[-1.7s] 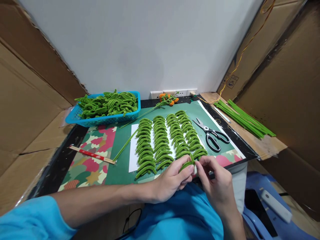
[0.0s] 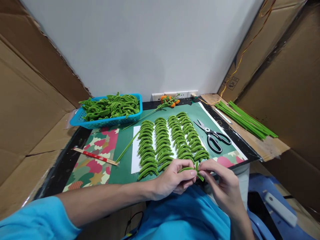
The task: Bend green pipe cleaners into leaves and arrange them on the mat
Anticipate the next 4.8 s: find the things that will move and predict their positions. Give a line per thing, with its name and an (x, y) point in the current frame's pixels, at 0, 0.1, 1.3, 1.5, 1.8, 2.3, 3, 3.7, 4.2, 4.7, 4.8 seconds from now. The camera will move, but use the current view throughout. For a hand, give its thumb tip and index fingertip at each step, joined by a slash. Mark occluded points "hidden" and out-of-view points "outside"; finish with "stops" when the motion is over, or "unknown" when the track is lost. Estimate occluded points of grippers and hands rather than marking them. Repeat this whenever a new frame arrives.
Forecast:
green pipe cleaner leaf: (190, 170) (190, 170) (193, 169) (192, 171) (194, 173) (190, 166) (186, 164) (183, 154) (187, 161) (186, 163) (186, 165)
left hand: (199, 171)/(193, 178) (200, 173)/(192, 179) (200, 171)/(195, 177) (201, 174)/(197, 177) (203, 177)/(196, 180) (202, 174)/(193, 178) (203, 177)/(195, 176) (200, 161)/(190, 165) (202, 171)/(197, 172) (196, 173)/(194, 173) (193, 172)/(191, 175)
right hand: (201, 171)/(200, 175) (201, 170)/(199, 175) (208, 177)/(200, 162) (198, 185)/(195, 169) (198, 194)/(200, 171) (200, 175)/(194, 176) (200, 175)/(197, 184) (195, 171)/(196, 158) (201, 174)/(197, 174) (203, 166)/(203, 180) (202, 165)/(202, 178)

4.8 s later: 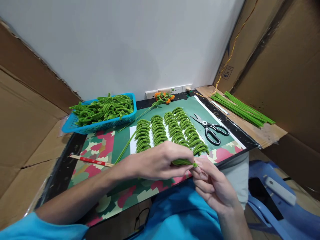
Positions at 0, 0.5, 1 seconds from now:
green pipe cleaner leaf: (183, 162) (188, 157) (196, 159)
left hand: (191, 168)/(189, 171) (199, 155)/(191, 167) (194, 169)/(191, 175)
right hand: (199, 160)/(200, 173) (199, 164)/(194, 166) (199, 158)/(201, 172)

